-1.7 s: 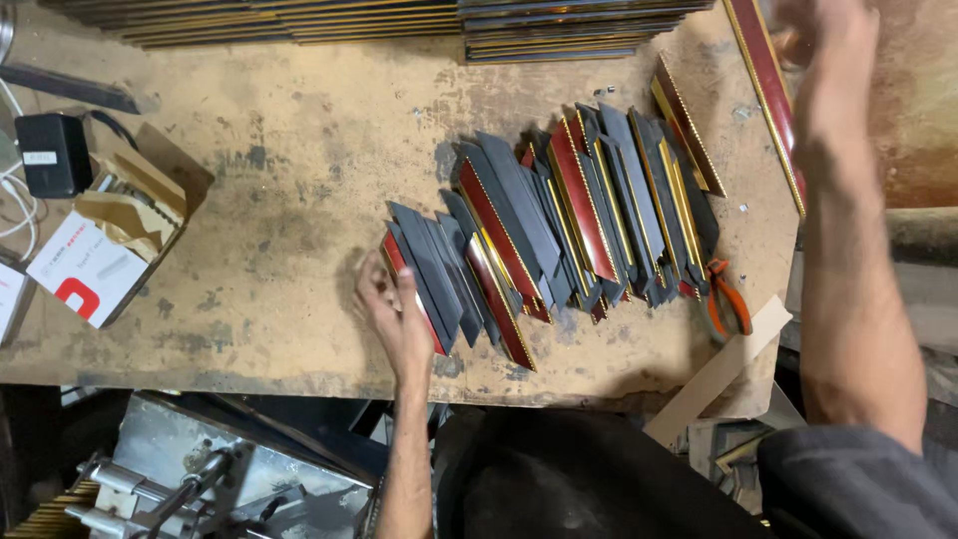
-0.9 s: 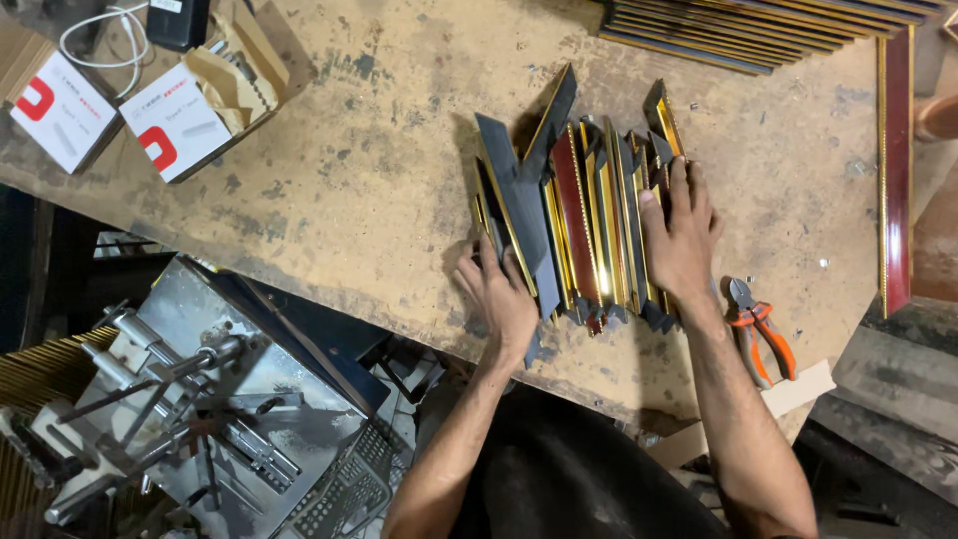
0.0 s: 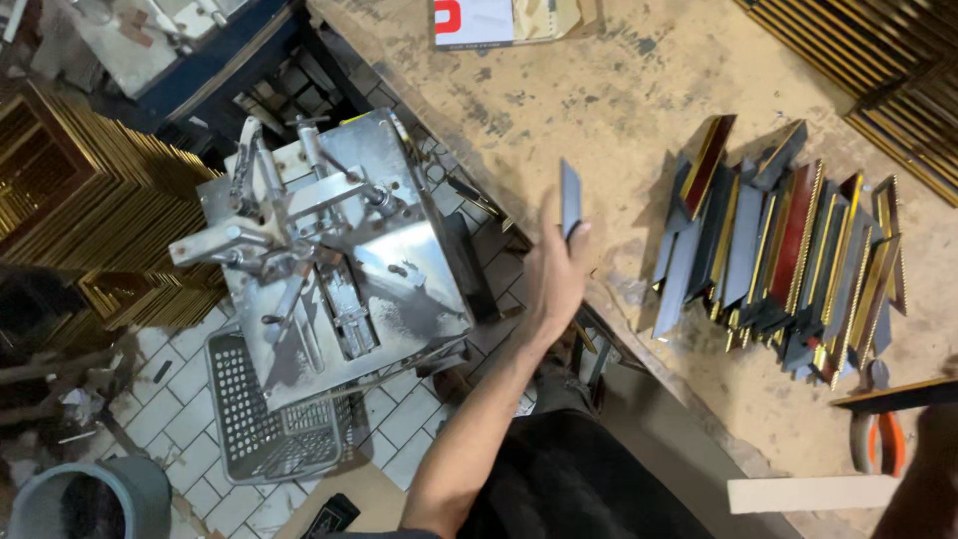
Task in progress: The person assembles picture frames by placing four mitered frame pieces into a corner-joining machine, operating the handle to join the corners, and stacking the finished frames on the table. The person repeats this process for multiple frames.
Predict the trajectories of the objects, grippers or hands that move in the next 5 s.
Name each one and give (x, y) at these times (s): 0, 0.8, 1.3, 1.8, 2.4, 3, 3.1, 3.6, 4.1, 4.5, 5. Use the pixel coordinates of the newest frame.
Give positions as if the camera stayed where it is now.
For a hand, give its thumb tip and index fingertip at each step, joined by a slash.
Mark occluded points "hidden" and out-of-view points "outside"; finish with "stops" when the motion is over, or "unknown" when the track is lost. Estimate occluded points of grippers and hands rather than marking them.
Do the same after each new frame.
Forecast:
red and gold picture frame: hidden (343, 305) (369, 269) (374, 257) (340, 292) (335, 276) stops
left hand: (581, 232)/(557, 209) (332, 342)/(317, 328) (344, 315)/(331, 297) (337, 301)/(328, 282) (289, 318)/(266, 318) (444, 315)/(437, 295) (492, 299)/(493, 278) (275, 417)/(276, 407) (285, 407)/(277, 390) (316, 344)/(307, 325) (334, 311)/(324, 297)
right hand: (953, 355)/(930, 340) (412, 321)/(402, 289) (388, 285)/(382, 270) (394, 281)/(389, 270) (722, 224)/(780, 193) (590, 253)/(600, 226) (501, 293)/(498, 264) (384, 331)/(363, 304) (423, 324)/(395, 291) (409, 323)/(407, 314) (377, 282)/(373, 268)

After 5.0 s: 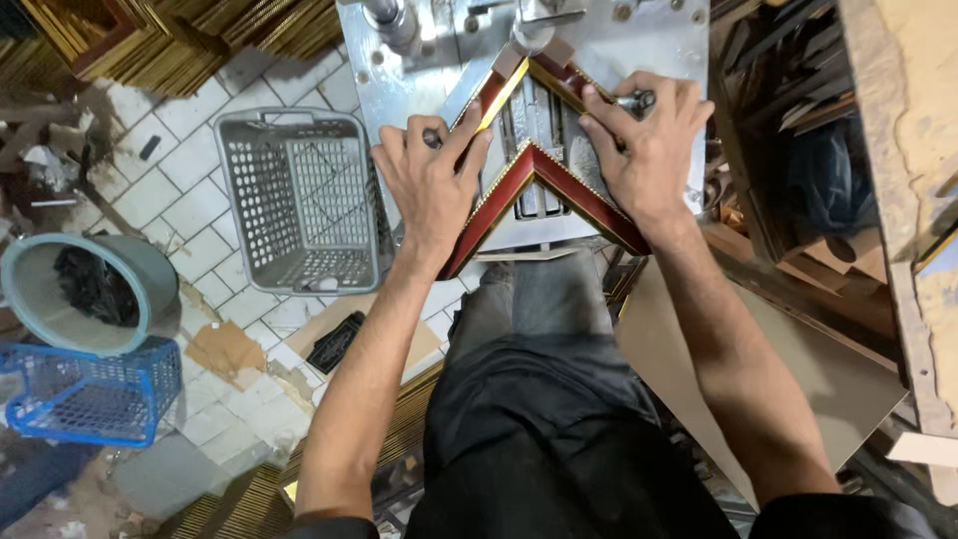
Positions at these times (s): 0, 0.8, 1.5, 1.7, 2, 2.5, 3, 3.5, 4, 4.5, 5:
red and gold picture frame: (534, 187) (546, 191) (550, 215) (543, 238) (563, 266) (541, 163) (535, 167) (763, 207) outside stops
red and gold picture frame: hidden hidden hidden hidden hidden hidden hidden hidden hidden (664, 144) (474, 132)
left hand: (488, 142)/(479, 116) (468, 182)/(453, 168) (483, 139)/(460, 101) (470, 137)/(444, 101) (474, 236)/(446, 204) (481, 144)/(464, 122) (480, 128)/(466, 109) (650, 257)/(652, 238) (871, 133)/(906, 131) (670, 192)/(654, 162) (471, 171)/(457, 140)
right hand: (576, 112)/(582, 87) (615, 147)/(615, 108) (563, 184)/(542, 131) (508, 193)/(485, 172) (608, 201)/(625, 168) (604, 118)/(618, 102) (616, 102)/(649, 68) (816, 250)/(821, 238) (862, 242)/(928, 211) (947, 289)/outside (614, 183)/(621, 155)

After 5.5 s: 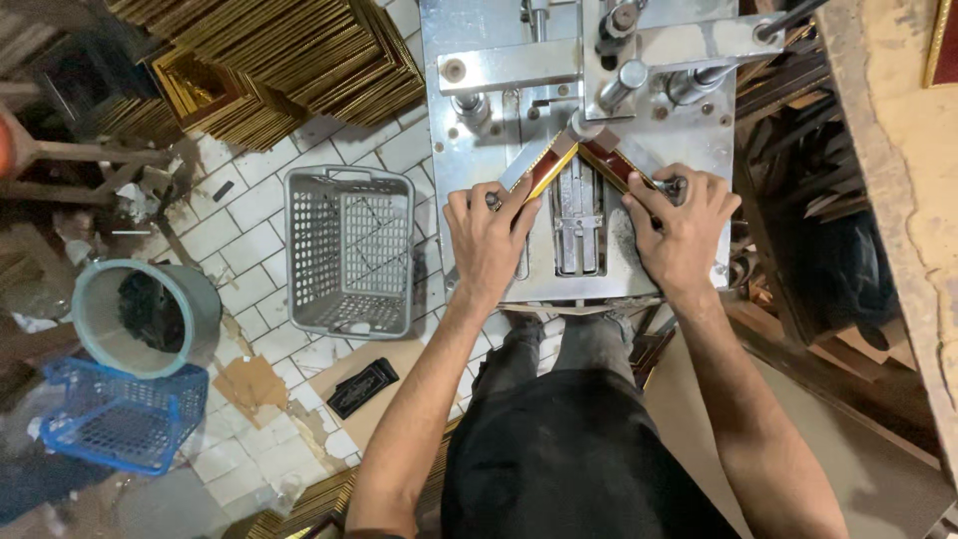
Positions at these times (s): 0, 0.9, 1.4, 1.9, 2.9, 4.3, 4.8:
red and gold picture frame: (578, 162) (585, 166) (576, 200) (576, 200) (576, 200) (585, 251) (588, 235)
left hand: (538, 207)/(530, 177) (537, 208)/(529, 190) (568, 239)/(575, 233) outside (495, 239)/(499, 217) (524, 235)/(507, 220) (538, 198)/(530, 172)
right hand: (624, 196)/(628, 175) (619, 204)/(630, 179) outside outside (640, 277)/(636, 249) (655, 228)/(658, 200) (643, 211)/(645, 180)

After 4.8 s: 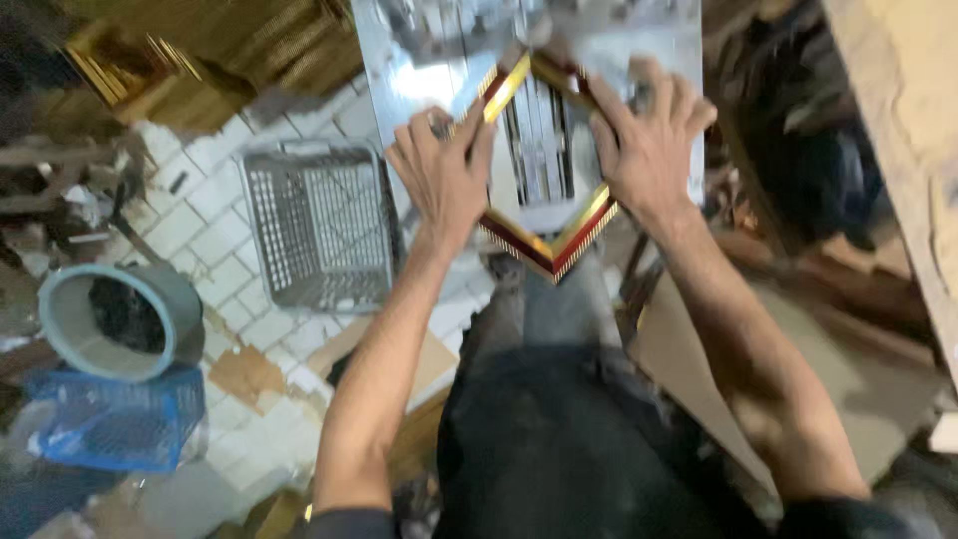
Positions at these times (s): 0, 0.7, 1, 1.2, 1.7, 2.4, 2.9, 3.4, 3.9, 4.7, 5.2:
red and gold picture frame: (545, 165) (550, 189) (547, 163) (542, 163) (800, 173) outside stops
red and gold picture frame: hidden hidden hidden hidden hidden hidden (676, 126) (483, 90) (529, 71) (530, 97) (530, 97)
left hand: (485, 130)/(473, 102) (488, 193)/(460, 166) (501, 124)/(483, 106) (492, 121)/(475, 105) (497, 261)/(485, 248) (924, 175)/outside (649, 174)/(618, 149) (474, 143)/(466, 116) (487, 128)/(476, 102) (596, 190)/(587, 176) (868, 180)/(940, 170)
right hand: (597, 128)/(594, 91) (623, 169)/(645, 166) (616, 126)/(635, 140) (615, 133)/(635, 129) (816, 235)/(854, 218) outside outside (607, 155)/(614, 122) (586, 117)/(587, 81) outside (909, 189)/(899, 166)

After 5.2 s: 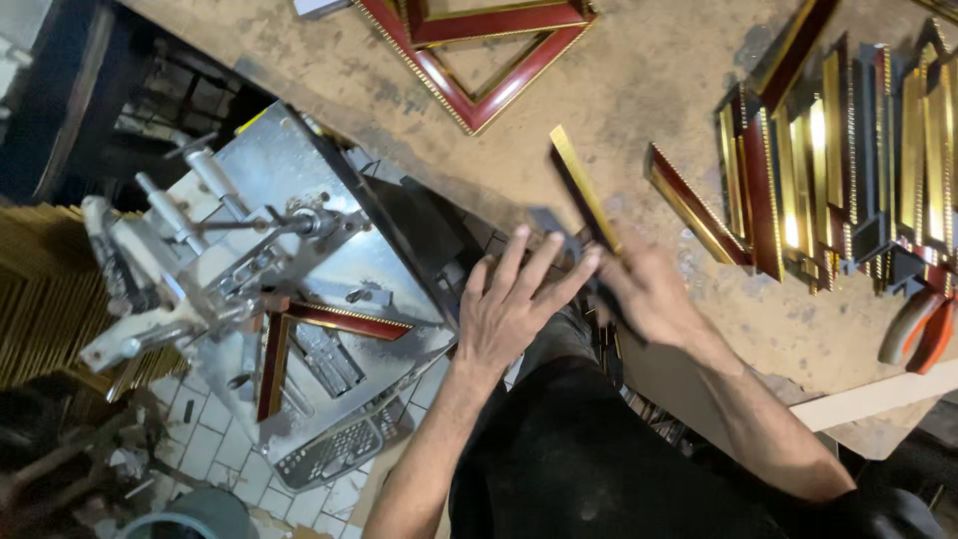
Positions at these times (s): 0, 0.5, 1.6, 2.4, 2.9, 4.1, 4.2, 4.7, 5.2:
red and gold picture frame: (299, 337) (299, 337) (299, 337) (333, 351) (361, 382) (407, 353) (439, 366) (504, 130) (504, 130)
red and gold mitered frame piece: (696, 207) (696, 207) (696, 207) (696, 207) (696, 207) (696, 207) (696, 207) (696, 207) (578, 277)
left hand: (540, 284)/(570, 264) (304, 445)/(276, 436) (303, 338)/(286, 327) (303, 341)/(285, 336) (299, 338)/(264, 326) (369, 371)/(351, 365) (403, 396)/(378, 385) (649, 253)/(672, 203) (525, 293)/(526, 275)
right hand: (602, 254)/(594, 233) (420, 345)/(394, 321) (352, 301)/(345, 290) (364, 303)/(352, 289) (355, 354)/(330, 337) (457, 378)/(476, 349) (493, 381)/(509, 348) (720, 214)/(773, 185) (728, 231)/(732, 212)

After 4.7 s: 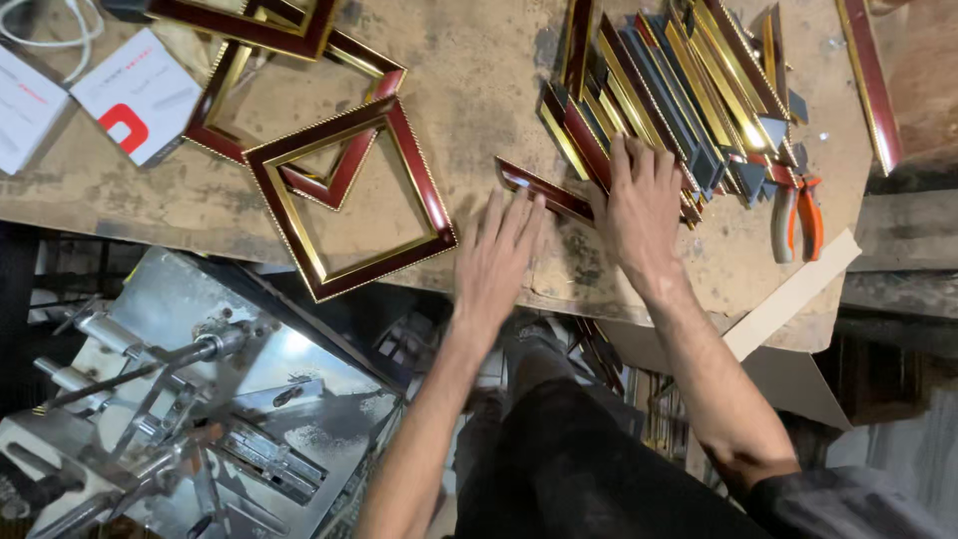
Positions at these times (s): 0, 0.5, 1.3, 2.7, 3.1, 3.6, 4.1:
red and gold mitered frame piece: (545, 190) (472, 300) (215, 457) (236, 493) stops
red and gold mitered frame piece: hidden (559, 172) (260, 400) (284, 416) stops
red and gold mitered frame piece: hidden hidden hidden hidden (503, 341) outside (244, 454)
red and gold mitered frame piece: hidden hidden hidden (564, 191) (461, 263) (297, 440) (320, 423)
left hand: (535, 251)/(529, 202) (443, 331)/(435, 315) (260, 460)/(232, 456) (413, 359)/(400, 365) (467, 315)/(468, 302) outside (259, 487)/(237, 482)
right hand: (581, 193)/(609, 152) (586, 206)/(581, 190) (312, 397)/(290, 386) (565, 232)/(556, 200) (497, 305)/(481, 290) (343, 431)/(304, 420) (361, 415)/(332, 414)

